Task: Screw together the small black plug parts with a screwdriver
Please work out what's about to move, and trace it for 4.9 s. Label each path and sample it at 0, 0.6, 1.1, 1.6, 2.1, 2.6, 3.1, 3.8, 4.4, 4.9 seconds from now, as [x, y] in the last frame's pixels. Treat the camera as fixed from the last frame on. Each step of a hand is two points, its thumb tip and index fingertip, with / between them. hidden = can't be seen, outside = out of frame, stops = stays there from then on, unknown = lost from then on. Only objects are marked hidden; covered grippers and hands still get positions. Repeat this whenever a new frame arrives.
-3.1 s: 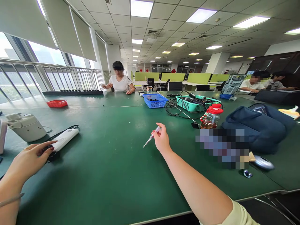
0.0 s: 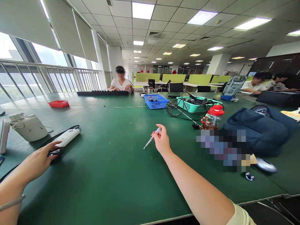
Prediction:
black plug housing: [56, 153] [51, 158] [50, 158] [51, 158] [56, 156] [56, 156] [58, 157] [138, 146] stops
left hand: [65, 150]/[70, 141] [58, 152]/[63, 146] [58, 153]/[61, 148] [60, 156]/[65, 153] [67, 156]/[72, 148] [65, 155]/[70, 146] [65, 153]/[68, 151] [145, 147]/[149, 144] [147, 147]/[149, 137] [147, 147]/[149, 141]
right hand: [161, 131]/[162, 125] [161, 131]/[162, 125] [161, 131]/[162, 125] [161, 131]/[162, 125] [161, 131]/[162, 125] [161, 131]/[162, 125] [160, 131]/[162, 125] [163, 126]/[169, 132] [158, 128]/[157, 138] [153, 135]/[154, 144]

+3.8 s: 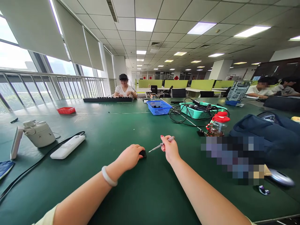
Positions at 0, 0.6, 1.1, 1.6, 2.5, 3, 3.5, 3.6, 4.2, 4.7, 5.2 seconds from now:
slim silver screwdriver: [161, 145] [157, 146] [155, 151] [147, 170] [147, 168] [149, 170] [147, 170] [146, 171] stops
left hand: [149, 154]/[153, 151] [151, 154]/[153, 144] [151, 154]/[153, 148] stops
right hand: [167, 133]/[173, 139] [163, 135]/[161, 145] [158, 143]/[159, 152] [144, 172]/[155, 169] [149, 168]/[155, 169] [151, 172]/[156, 172] [149, 171]/[154, 172] [148, 172]/[153, 172] [148, 176]/[152, 175] [147, 173]/[150, 174] [147, 167]/[153, 170]

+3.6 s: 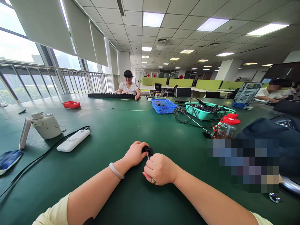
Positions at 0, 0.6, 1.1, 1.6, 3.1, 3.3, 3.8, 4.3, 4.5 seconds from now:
slim silver screwdriver: [150, 167] [148, 170] [148, 169] [150, 169] [160, 144] [165, 143] [158, 144] stops
right hand: [153, 169]/[158, 169] [152, 173]/[156, 172] [151, 170]/[155, 171] [152, 164]/[157, 167] [164, 135]/[168, 143] [171, 132]/[174, 141] [159, 137]/[166, 144] [161, 138]/[168, 145] [164, 135]/[169, 143]

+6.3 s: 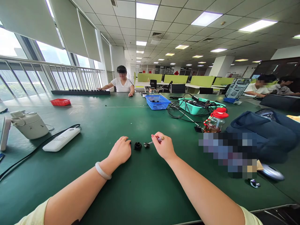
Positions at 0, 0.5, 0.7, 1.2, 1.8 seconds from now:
black plug housing: [138, 146] [141, 149] [140, 148] [127, 152] [51, 160]
small black plug insert with metal pins: [147, 146] [145, 149] [144, 149] [131, 153] [55, 159]
left hand: [136, 142]/[139, 140] [149, 150]/[152, 145] [149, 149]/[150, 145] [136, 151]/[138, 149] [61, 157]/[67, 154]

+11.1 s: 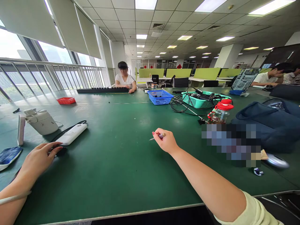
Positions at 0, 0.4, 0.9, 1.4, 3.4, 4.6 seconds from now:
left hand: [68, 144]/[67, 142] [70, 144]/[68, 142] [68, 144]/[67, 140] [63, 143]/[66, 139] [62, 147]/[68, 137] unknown

